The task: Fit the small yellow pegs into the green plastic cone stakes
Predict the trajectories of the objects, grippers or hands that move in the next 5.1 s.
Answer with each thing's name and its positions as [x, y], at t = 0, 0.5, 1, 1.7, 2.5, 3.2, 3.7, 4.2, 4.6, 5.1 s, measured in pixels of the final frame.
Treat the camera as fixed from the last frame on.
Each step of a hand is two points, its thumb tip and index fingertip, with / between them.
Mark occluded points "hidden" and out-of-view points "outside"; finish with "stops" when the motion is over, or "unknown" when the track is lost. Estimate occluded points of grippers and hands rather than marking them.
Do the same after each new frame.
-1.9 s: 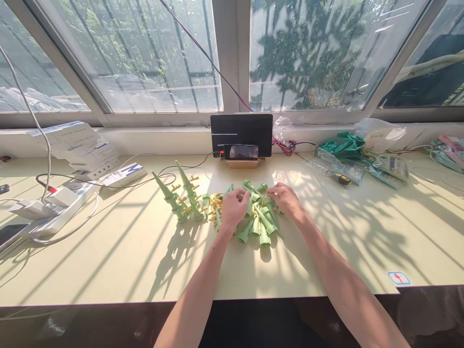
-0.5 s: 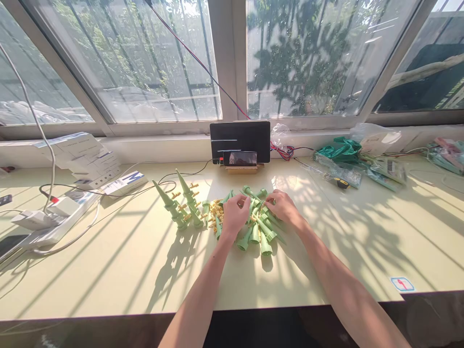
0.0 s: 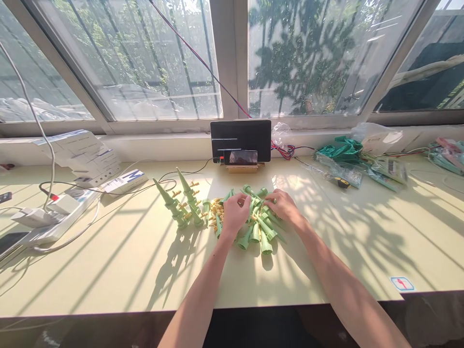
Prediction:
small yellow peg: hidden hidden [262, 191] [258, 196] [254, 196] [256, 196] [261, 196] stops
left hand: [250, 197]/[251, 204] [250, 197]/[252, 204] [256, 200]/[255, 201] [260, 202]/[258, 202] [253, 197]/[255, 202] [252, 194]/[254, 201] [251, 199]/[251, 204] [255, 207]/[252, 210] [252, 201]/[252, 208] [248, 193]/[249, 199]
right hand: [266, 202]/[264, 203] [266, 201]/[267, 205] [264, 192]/[263, 196] [257, 195]/[259, 201] [256, 197]/[254, 197] [257, 195]/[258, 198] [264, 189]/[264, 194] stops

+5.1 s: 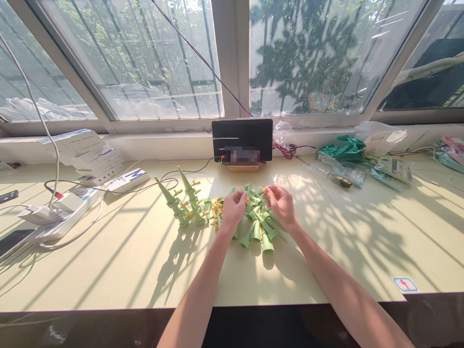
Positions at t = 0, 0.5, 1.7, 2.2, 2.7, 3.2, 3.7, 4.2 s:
green plastic cone stake: [246, 194] [246, 194] [235, 191] [238, 191] [241, 191] stops
small yellow peg: [262, 194] [262, 194] [248, 199] stops
left hand: [249, 192]/[250, 198] [249, 191]/[249, 197] [240, 188]/[240, 192] [241, 189]/[243, 193] [243, 189]/[245, 194] stops
right hand: [265, 188]/[264, 193] [264, 189]/[264, 194] [252, 200]/[252, 199] [252, 200]/[251, 199] [250, 203]/[250, 201] [250, 203]/[250, 203] [251, 201]/[251, 204] [253, 199]/[256, 211]

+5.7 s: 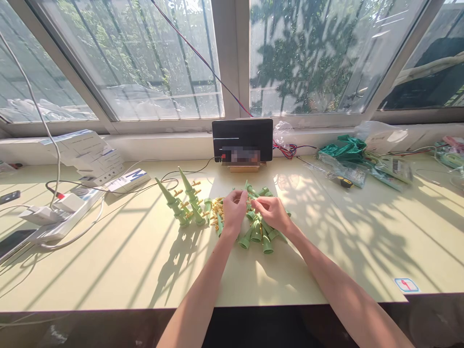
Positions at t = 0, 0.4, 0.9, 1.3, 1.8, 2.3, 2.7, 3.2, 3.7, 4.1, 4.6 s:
right hand: [252, 201]/[257, 215] [251, 202]/[252, 205] [252, 202]/[253, 209] [253, 199]/[259, 214] [251, 203]/[252, 204] [252, 201]/[255, 210] [254, 198]/[259, 213] [255, 196]/[260, 210] [253, 202]/[254, 204] [254, 201]/[255, 206] [256, 198]/[260, 210]

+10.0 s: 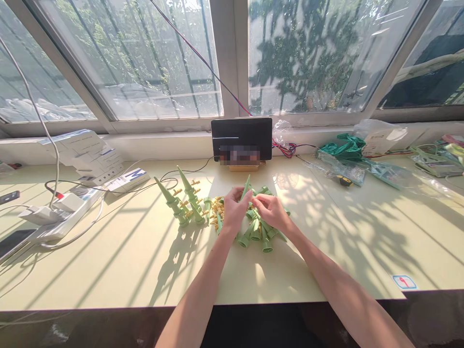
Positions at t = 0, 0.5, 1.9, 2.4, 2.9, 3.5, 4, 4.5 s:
green plastic cone stake: [247, 188] [247, 189] hidden [249, 197] stops

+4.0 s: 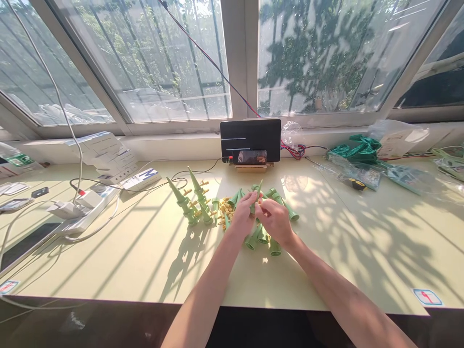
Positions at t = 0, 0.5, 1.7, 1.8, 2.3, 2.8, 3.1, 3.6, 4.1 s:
green plastic cone stake: [256, 197] [255, 196] [254, 197] [253, 197] [258, 194] [252, 197] [244, 194] [190, 199] [194, 206]
left hand: [261, 191]/[261, 196] [260, 191]/[260, 196] [257, 191]/[260, 192] [256, 191]/[260, 192] [264, 193]/[263, 197] [259, 193]/[259, 194] [248, 192]/[249, 190] [198, 194]/[193, 191] [204, 200]/[200, 199]
right hand: [258, 204]/[267, 219] [258, 204]/[268, 218] [258, 203]/[261, 215] [258, 203]/[260, 216] [272, 193]/[273, 209] [273, 192]/[274, 207] [272, 192]/[274, 207] [270, 193]/[273, 209] [269, 194]/[272, 210]

